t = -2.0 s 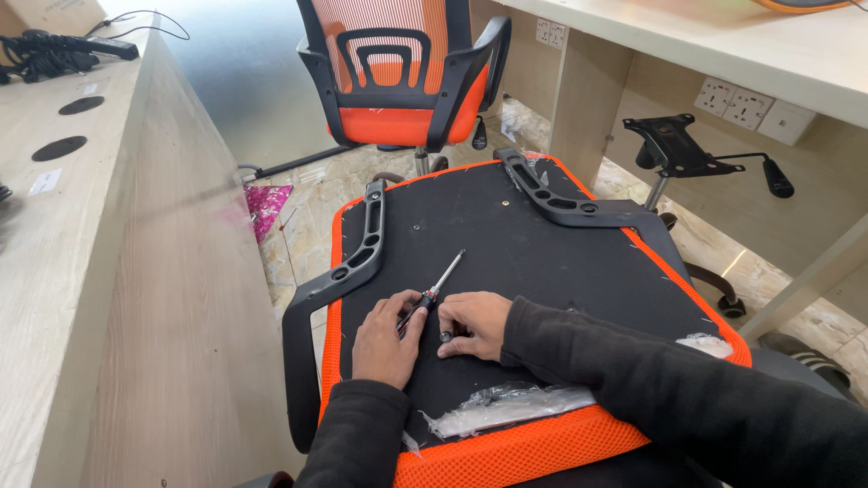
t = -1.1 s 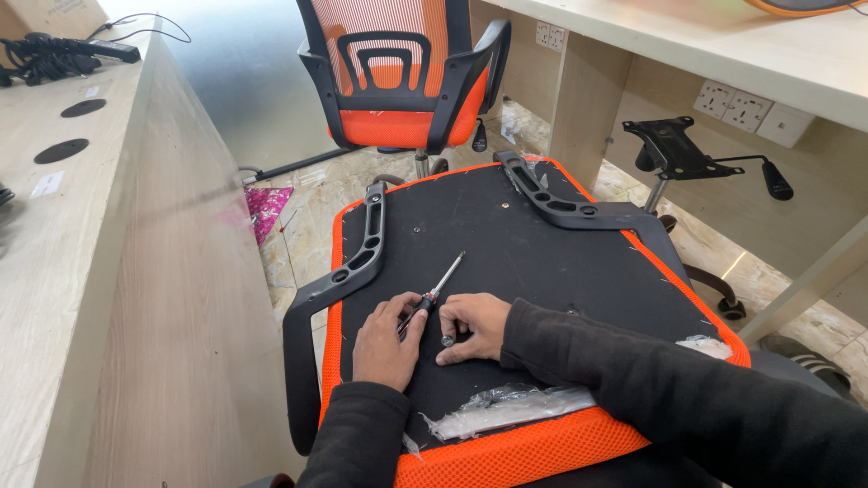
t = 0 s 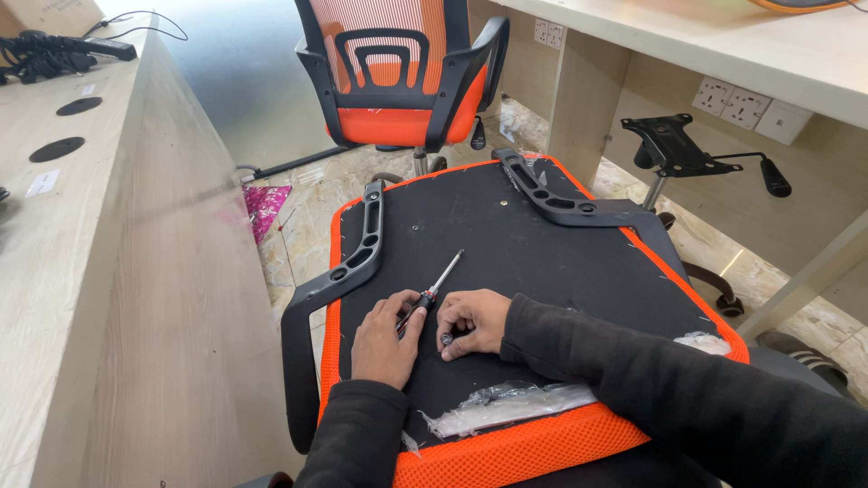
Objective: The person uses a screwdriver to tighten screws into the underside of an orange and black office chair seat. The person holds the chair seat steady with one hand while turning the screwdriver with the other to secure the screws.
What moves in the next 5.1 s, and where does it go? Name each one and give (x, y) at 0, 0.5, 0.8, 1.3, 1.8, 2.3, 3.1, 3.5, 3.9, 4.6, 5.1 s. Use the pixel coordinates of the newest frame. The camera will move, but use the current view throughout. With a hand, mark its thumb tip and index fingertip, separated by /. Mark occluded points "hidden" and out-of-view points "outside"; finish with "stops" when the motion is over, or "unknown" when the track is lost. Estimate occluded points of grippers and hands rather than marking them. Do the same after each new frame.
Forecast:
red and black screwdriver: (427, 296) (427, 296) (427, 296) (427, 297) (425, 283) (440, 278) (508, 268) (482, 282) (467, 312) (456, 224) (449, 247)
long silver screw: hidden hidden hidden hidden (438, 324) (438, 324) (438, 324) (454, 331) hidden hidden hidden
left hand: (420, 312)/(414, 300) (421, 311)/(415, 299) (421, 311)/(415, 299) (424, 319)/(412, 298) (420, 310)/(409, 288) (448, 320)/(415, 268) (448, 331)/(446, 306) (443, 337)/(457, 322) (418, 326)/(425, 311) (402, 305)/(414, 306) (438, 355)/(441, 336)
right hand: (443, 362)/(444, 350) (447, 366)/(443, 344) (456, 364)/(442, 342) (459, 331)/(445, 327) (441, 291)/(438, 289) (447, 234)/(439, 268) (510, 224)/(493, 237) (472, 252)/(455, 258) (476, 296)/(452, 296) (459, 261)/(452, 267) (448, 285)/(441, 288)

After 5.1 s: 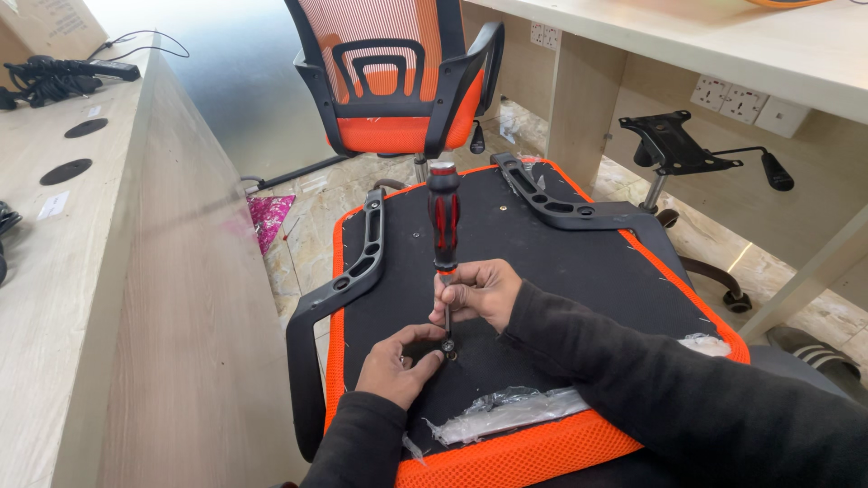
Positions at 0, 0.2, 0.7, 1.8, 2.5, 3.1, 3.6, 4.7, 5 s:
red and black screwdriver: (445, 253) (437, 262) (430, 271) (417, 280) (418, 277) (424, 275) stops
left hand: (437, 361)/(440, 342) (452, 352)/(445, 333) (444, 343)/(455, 335) (446, 341)/(447, 331) (446, 340)/(449, 332) (446, 343)/(448, 335) (448, 339)/(452, 331) stops
right hand: (444, 291)/(438, 295) (439, 303)/(435, 307) (434, 312)/(431, 316) (430, 320)/(423, 319) (431, 315)/(422, 318) (429, 318)/(426, 316) (431, 309)/(424, 312) stops

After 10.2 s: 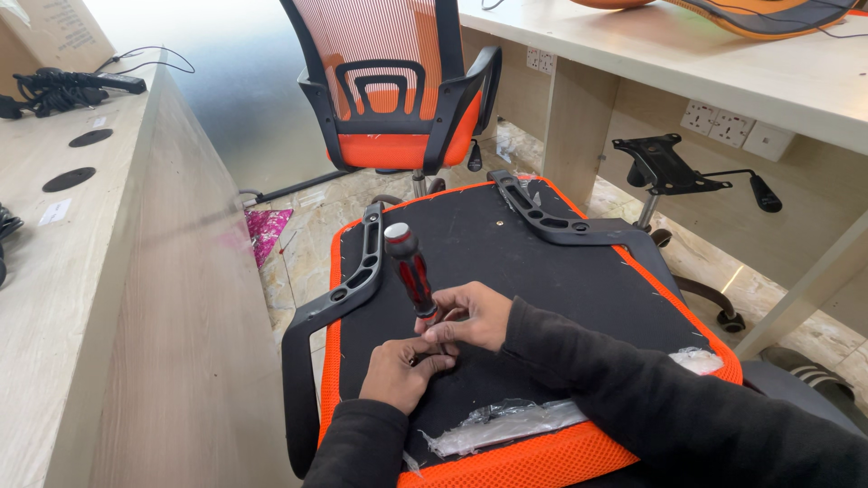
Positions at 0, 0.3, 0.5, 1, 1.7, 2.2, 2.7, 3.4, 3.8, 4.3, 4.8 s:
red and black screwdriver: (420, 294) (425, 295) (426, 292) (420, 303) (425, 292) (427, 290) (425, 295) (420, 296) (421, 294) (459, 277) (546, 242)
left hand: (449, 360)/(452, 351) (448, 365)/(447, 357) (451, 360)/(453, 350) (453, 367)/(451, 358) (449, 363)/(455, 357) (450, 362)/(454, 354) (448, 366)/(446, 363) (446, 362)/(450, 358) (448, 364)/(450, 360) (450, 333)/(452, 330) (504, 287)/(525, 276)
right hand: (430, 338)/(423, 330) (429, 339)/(435, 329) (432, 334)/(426, 334) (431, 342)/(435, 336) (430, 332)/(420, 329) (432, 333)/(427, 330) (431, 339)/(429, 332) (431, 316)/(408, 309) (433, 317)/(414, 304) (477, 285)/(464, 266) (549, 249)/(534, 241)

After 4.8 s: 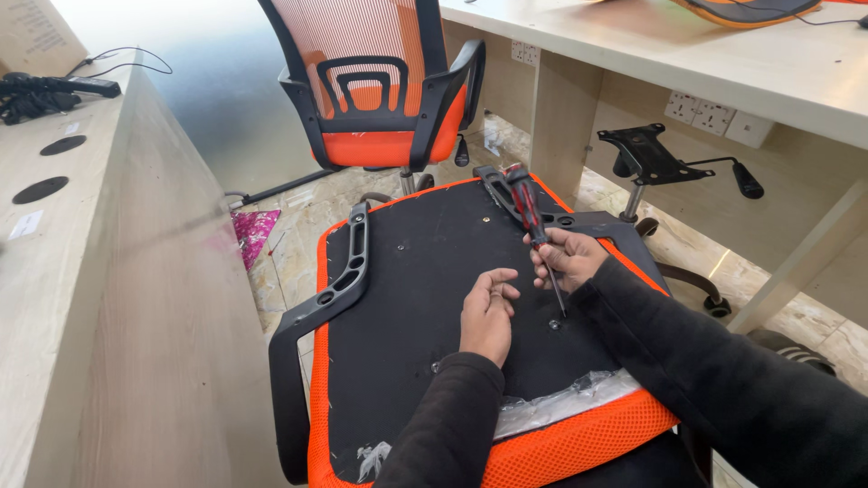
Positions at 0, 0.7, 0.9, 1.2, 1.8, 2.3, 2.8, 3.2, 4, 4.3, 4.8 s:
red and black screwdriver: (538, 239) (559, 250) (563, 244) (561, 249) (568, 247) (564, 248) (564, 252) (570, 248) (557, 252) stops
left hand: (497, 285)/(518, 274) (542, 305)/(546, 304) (542, 305)/(546, 305) (543, 308)/(546, 305) (574, 345)/(572, 329) (563, 326)/(553, 317) (562, 318)/(559, 312) (564, 321)/(560, 310) stops
right hand: (541, 246)/(526, 238) (553, 272)/(545, 250) (557, 269)/(549, 247) (555, 275)/(545, 253) (574, 257)/(554, 248) (568, 260)/(547, 253) (573, 257)/(547, 257) (577, 251)/(556, 255) (567, 255)/(545, 258) (566, 257)/(552, 248) (560, 269)/(554, 247)

